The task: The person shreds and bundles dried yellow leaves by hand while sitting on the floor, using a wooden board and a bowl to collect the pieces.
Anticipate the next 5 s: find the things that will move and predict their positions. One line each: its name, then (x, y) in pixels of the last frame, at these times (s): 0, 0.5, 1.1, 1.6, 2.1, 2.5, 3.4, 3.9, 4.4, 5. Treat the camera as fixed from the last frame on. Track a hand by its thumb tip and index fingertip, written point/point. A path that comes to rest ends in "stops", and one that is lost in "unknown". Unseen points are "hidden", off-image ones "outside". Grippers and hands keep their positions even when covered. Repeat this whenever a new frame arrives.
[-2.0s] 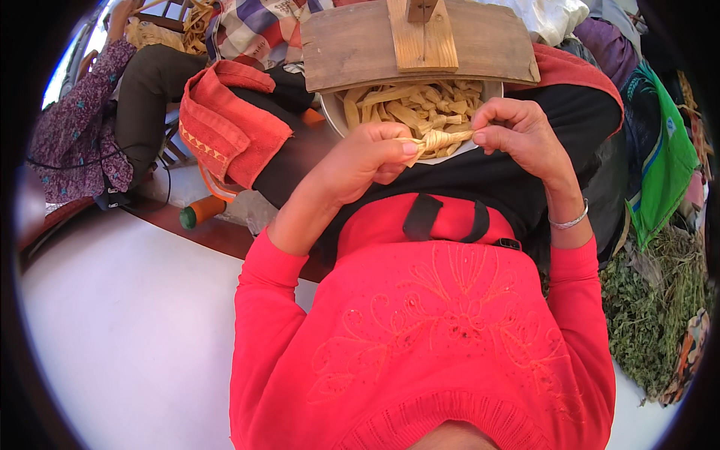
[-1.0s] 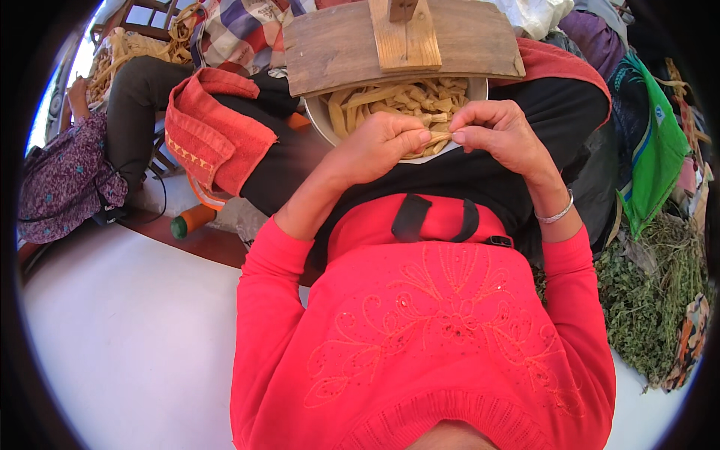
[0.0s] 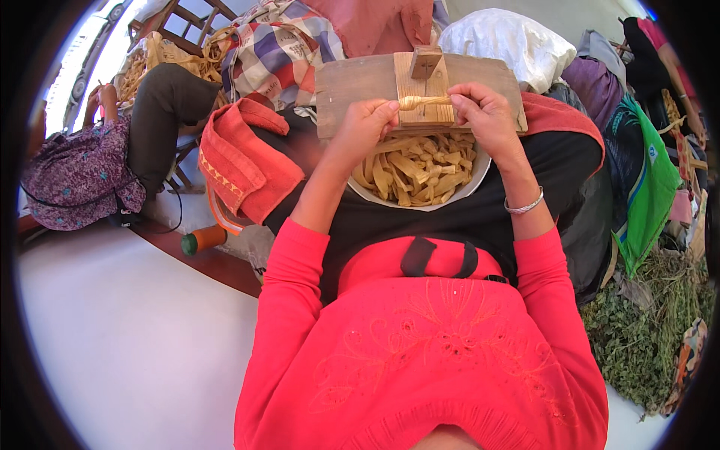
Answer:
knotted yellow leaf strip: (414, 102) (409, 93) (429, 149) hidden hidden hidden hidden hidden hidden hidden
long yellow leaf strip: hidden hidden hidden hidden hidden (433, 212) (410, 229) (460, 184) (390, 177) (488, 198)
left hand: (396, 103)/(394, 124) (390, 91)/(387, 108) (414, 152)/(405, 169) (398, 166)/(399, 157) (405, 164)/(399, 163) (405, 206)/(402, 222) (201, 189)/(218, 217) (459, 210)/(468, 175) (297, 168)/(296, 164) (470, 207)/(473, 209)
right hand: (453, 98)/(448, 96) (442, 92)/(441, 92) (473, 121)/(457, 120) (472, 140)/(463, 138) (464, 150)/(458, 146) (443, 214)/(441, 202) (665, 242)/(661, 235) (464, 195)/(470, 190) (494, 211)/(507, 211) (507, 165)/(506, 173)

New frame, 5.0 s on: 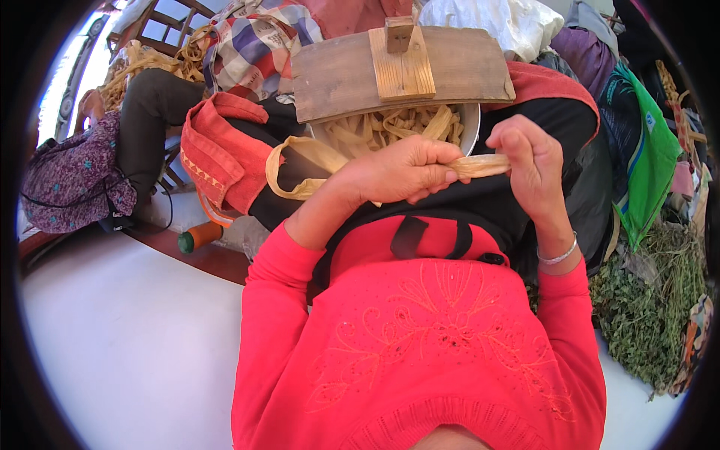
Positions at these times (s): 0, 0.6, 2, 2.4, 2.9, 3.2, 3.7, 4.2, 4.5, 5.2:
long yellow leaf strip: (475, 166) (444, 90) (434, 110) (422, 106) (418, 109) (404, 88) (427, 105) (401, 70) (396, 75) (435, 105)
left hand: (455, 177)/(460, 180) (443, 103)/(454, 93) (420, 113)/(433, 129) (406, 118)/(404, 108) (399, 110)/(396, 108) (381, 89)/(383, 92) (418, 101)/(417, 101) (382, 67)/(389, 68) (380, 64)/(378, 66) (415, 106)/(422, 109)
right hand: (492, 130)/(492, 140) (438, 79)/(425, 71) (441, 92)/(439, 89) (449, 97)/(450, 80) (459, 95)/(451, 84) (461, 73)/(455, 79) (442, 93)/(431, 96) (429, 64)/(425, 64) (428, 68)/(425, 66) (454, 80)/(469, 89)

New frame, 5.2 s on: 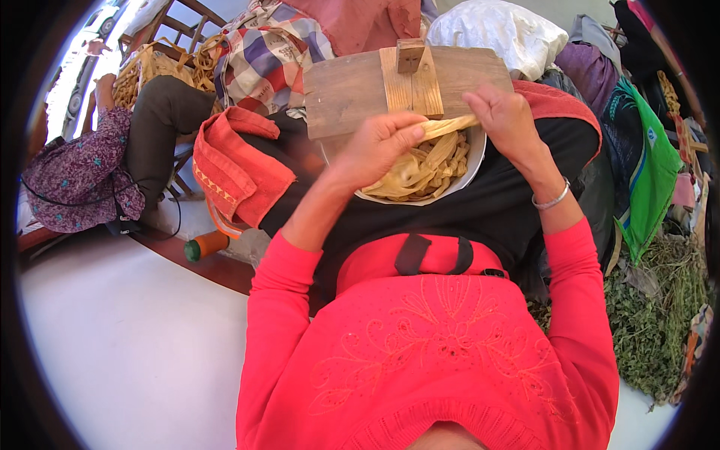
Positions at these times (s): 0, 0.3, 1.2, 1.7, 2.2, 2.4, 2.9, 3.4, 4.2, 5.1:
long yellow leaf strip: (443, 126) (463, 111) (440, 142) (441, 135) (435, 142) (436, 137) (438, 129) (414, 93) (443, 145) (441, 129)
left hand: (424, 127)/(430, 130) (439, 121)/(450, 119) (423, 150)/(439, 128) (444, 139)/(438, 128) (419, 155)/(420, 152) (416, 148)/(418, 137) (420, 130)/(418, 133) (397, 92)/(400, 94) (428, 146)/(439, 146) (429, 140)/(430, 134)
right hand: (462, 102)/(476, 110) (449, 112)/(434, 107) (439, 140)/(427, 144) (436, 145)/(430, 139) (475, 96)/(467, 85) (455, 113)/(451, 110) (452, 115)/(445, 114) (436, 90)/(434, 91) (449, 111)/(466, 120) (445, 127)/(449, 132)

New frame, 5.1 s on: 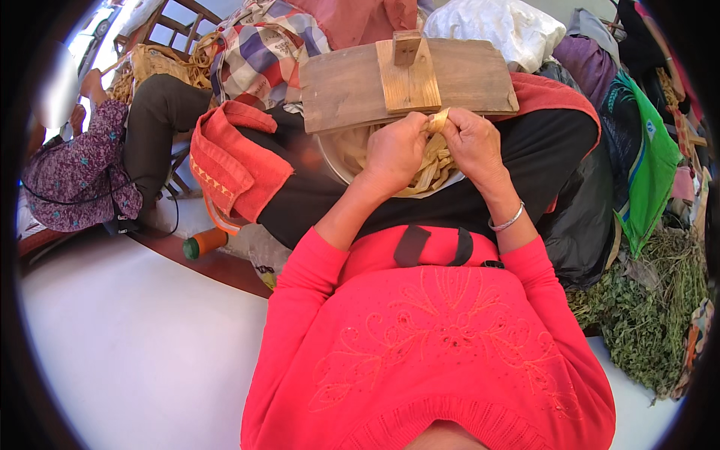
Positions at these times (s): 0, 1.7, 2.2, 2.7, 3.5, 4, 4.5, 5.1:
long yellow leaf strip: (438, 121) (423, 110) (404, 87) (422, 173) (452, 107) (442, 139) (439, 144) (439, 113)
left hand: (425, 133)/(427, 126) (409, 109)/(410, 111) (386, 81)/(386, 83) (432, 140)/(437, 137) (454, 131)/(461, 116) (431, 150)/(438, 129) (430, 132)/(435, 138) (434, 109)/(434, 99)
right hand: (442, 120)/(445, 124) (437, 110)/(432, 109) (422, 83)/(422, 82) (423, 103)/(436, 110) (452, 103)/(447, 89) (440, 137)/(426, 139) (456, 124)/(455, 123) (456, 120)/(428, 126)

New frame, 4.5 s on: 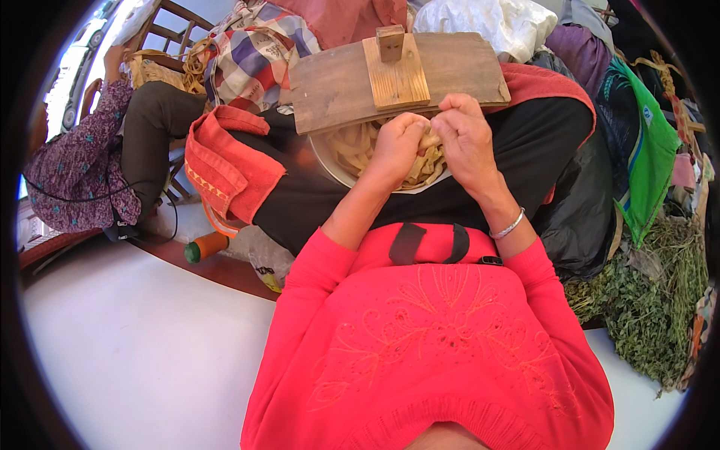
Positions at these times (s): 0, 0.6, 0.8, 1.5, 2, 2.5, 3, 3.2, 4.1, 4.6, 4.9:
long yellow leaf strip: (430, 138) (426, 106) (434, 116) (440, 101) (432, 126) (430, 129) (437, 124) (422, 130) (395, 78) (409, 155) (429, 142)
left hand: (421, 126)/(427, 132) (420, 102)/(420, 92) (416, 98)/(412, 92) (439, 119)/(447, 117) (414, 135)/(419, 122) (431, 139)/(432, 122) (422, 140)/(431, 141) (405, 144)/(404, 135) (381, 75)/(383, 76) (409, 110)/(420, 114) (416, 116)/(417, 127)
right hand: (446, 116)/(445, 116) (445, 112)/(417, 120) (438, 123)/(429, 142) (439, 99)/(430, 82) (426, 125)/(422, 138) (430, 136)/(424, 133) (446, 102)/(437, 97) (457, 92)/(445, 82) (416, 75)/(415, 77) (401, 98)/(410, 99) (437, 124)/(445, 133)

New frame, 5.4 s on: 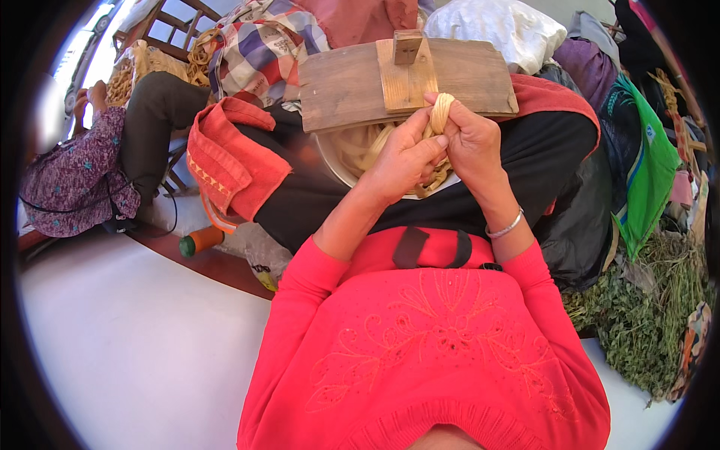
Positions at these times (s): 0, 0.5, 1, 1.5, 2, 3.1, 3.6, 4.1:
long yellow leaf strip: (440, 114) (435, 137) (438, 129) (422, 140) (427, 121) (417, 157) (449, 110) (438, 142)
left hand: (444, 132)/(452, 123) (418, 144)/(424, 130) (440, 137)/(434, 124) (404, 151)/(402, 145) (413, 118)/(411, 119) (406, 137)/(410, 147) (443, 131)/(453, 116) (426, 150)/(434, 133)
right hand: (440, 113)/(430, 96) (431, 135)/(431, 140) (435, 135)/(428, 131) (457, 117)/(452, 101) (441, 116)/(435, 113) (436, 142)/(450, 150) (443, 109)/(433, 94) (433, 137)/(423, 146)

